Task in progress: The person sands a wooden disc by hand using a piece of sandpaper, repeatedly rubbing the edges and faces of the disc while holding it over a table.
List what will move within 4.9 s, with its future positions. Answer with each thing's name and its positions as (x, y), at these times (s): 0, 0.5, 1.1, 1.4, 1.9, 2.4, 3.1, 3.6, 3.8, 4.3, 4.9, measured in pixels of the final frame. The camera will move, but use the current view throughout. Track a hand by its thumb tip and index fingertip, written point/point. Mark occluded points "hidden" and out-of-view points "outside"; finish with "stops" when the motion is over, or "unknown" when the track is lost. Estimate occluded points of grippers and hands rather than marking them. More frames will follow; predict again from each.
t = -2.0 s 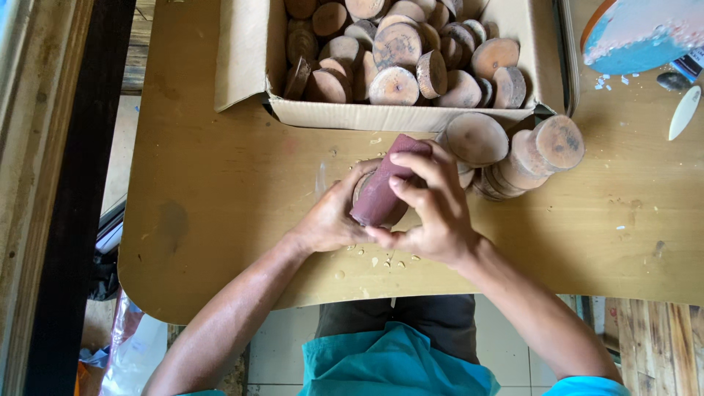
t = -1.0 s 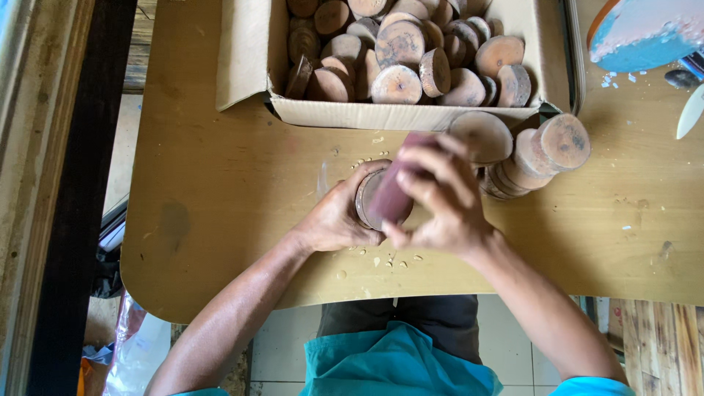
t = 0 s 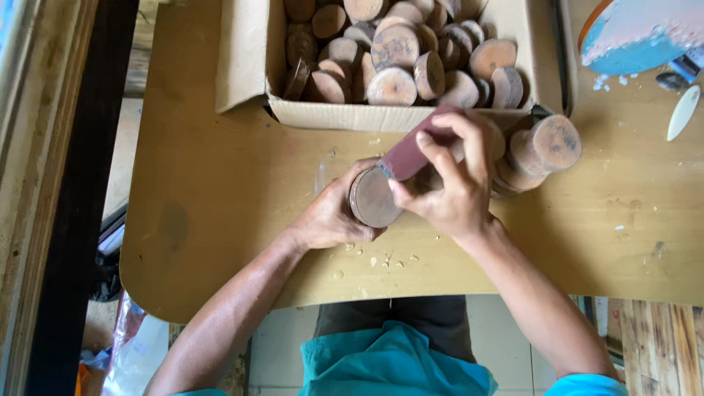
maroon sandpaper block: (420, 144) (419, 145) (383, 187) (419, 143) (417, 143) (418, 144) (388, 189) (394, 182) (422, 142) (404, 154) (379, 195)
right hand: (392, 174)/(419, 138) (389, 179)/(416, 141) (368, 225)/(379, 189) (386, 181)/(412, 143) (389, 177)/(415, 139) (389, 178)/(416, 140) (374, 231)/(385, 188) (376, 224)/(389, 182) (390, 176)/(417, 137) (378, 189)/(398, 147) (367, 239)/(373, 198)

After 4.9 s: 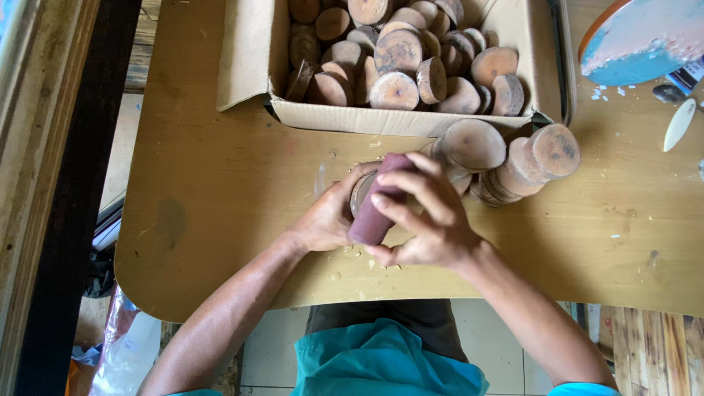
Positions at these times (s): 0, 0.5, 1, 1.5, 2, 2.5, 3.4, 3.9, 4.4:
maroon sandpaper block: (381, 199) (383, 199) (391, 182) (384, 187) (380, 189) (369, 210) (378, 193) (372, 219) (369, 208)
round wooden disc: (370, 198) (373, 198) (373, 195) (355, 200) (358, 212) stops
left hand: (382, 241)/(392, 167) (387, 247)/(390, 167) (376, 236)/(387, 165) (333, 165)/(377, 164) (352, 179)/(386, 187) (345, 181)/(377, 179) (345, 180)/(380, 182) (344, 174)/(379, 177) (352, 179)/(382, 178)
right hand: (367, 242)/(374, 202) (368, 242)/(380, 202) (370, 220)/(387, 181) (357, 231)/(380, 187) (359, 234)/(377, 189) (354, 256)/(361, 221) (360, 239)/(371, 199) (350, 259)/(367, 200) (341, 262)/(353, 192)

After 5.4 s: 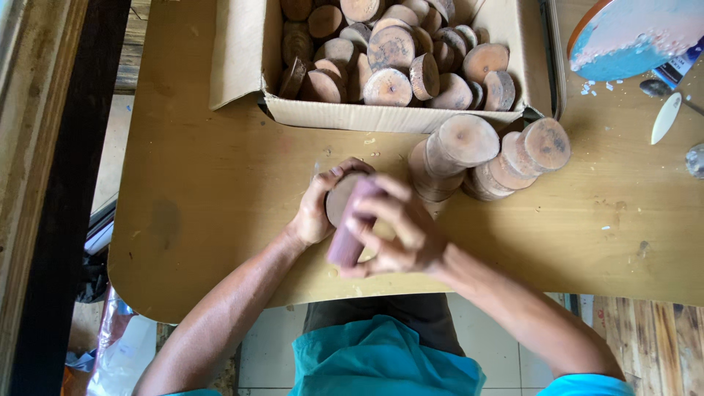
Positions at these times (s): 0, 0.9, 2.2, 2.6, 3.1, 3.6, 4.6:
maroon sandpaper block: (355, 222) (361, 205) (393, 180) (393, 182) (392, 178) (383, 176) (407, 153)
right hand: (340, 270)/(348, 227) (347, 256)/(361, 216) (365, 213)/(393, 182) (368, 218)/(395, 185) (366, 217)/(396, 179) (356, 222)/(386, 180) (370, 195)/(407, 157)

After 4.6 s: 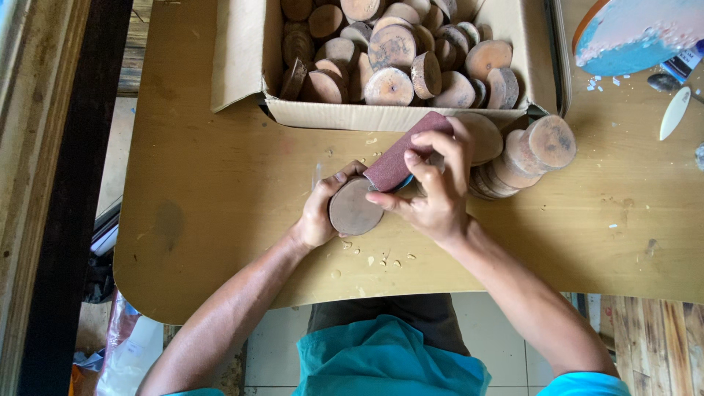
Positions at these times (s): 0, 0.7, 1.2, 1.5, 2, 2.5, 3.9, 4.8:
maroon sandpaper block: (407, 152) (368, 210) (363, 206) (379, 176) (371, 196) (374, 203) (374, 185) (395, 169)
right hand: (370, 194)/(408, 157) (347, 258)/(364, 223) (344, 251)/(363, 214) (348, 221)/(377, 183) (346, 243)/(368, 209) (354, 247)/(373, 213) (355, 231)/(375, 197) (365, 216)/(392, 175)

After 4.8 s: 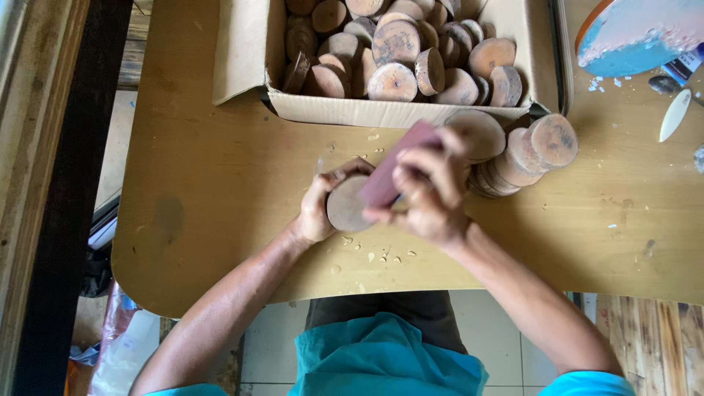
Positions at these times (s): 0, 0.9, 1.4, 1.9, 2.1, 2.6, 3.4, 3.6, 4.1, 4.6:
maroon sandpaper block: (399, 165) (409, 154) (433, 144) (378, 189) (373, 191) (364, 196) (360, 203) (379, 174) (393, 157) (396, 161)
round wooden disc: (353, 204) (356, 208) (359, 172) (359, 188) (358, 196) stops
left hand: (340, 181)/(376, 177) (348, 185)/(382, 181) (328, 174)/(365, 132) (332, 165)/(371, 152) (347, 174)/(375, 167) (341, 176)/(373, 163) (346, 176)/(373, 169) (350, 177)/(377, 171) (351, 181)/(374, 174) (345, 175)/(374, 169)
right hand: (368, 212)/(396, 171) (370, 195)/(406, 162) (396, 184)/(438, 148) (354, 227)/(374, 202) (350, 227)/(368, 201) (347, 234)/(359, 206) (340, 239)/(354, 215) (348, 211)/(372, 179) (357, 195)/(389, 163) (356, 197)/(388, 165)

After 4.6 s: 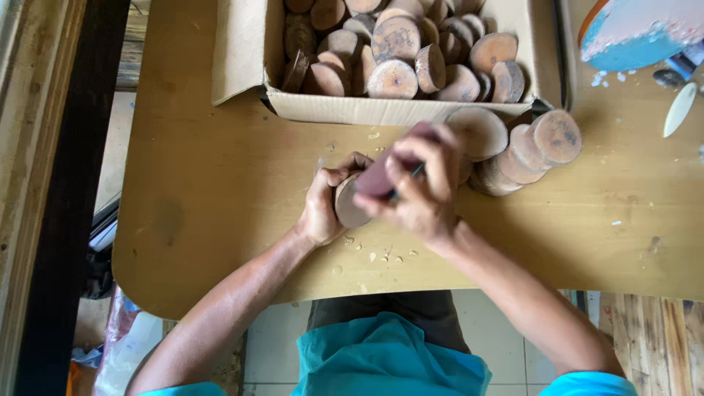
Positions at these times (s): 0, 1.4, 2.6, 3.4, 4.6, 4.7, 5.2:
maroon sandpaper block: (396, 161) (378, 182) (395, 158) (383, 176) (364, 203) (365, 202) (389, 165)
right hand: (356, 197)/(388, 164) (348, 217)/(375, 188) (354, 199)/(387, 164) (349, 227)/(372, 190) (336, 245)/(353, 216) (338, 244)/(353, 210) (352, 207)/(382, 167)

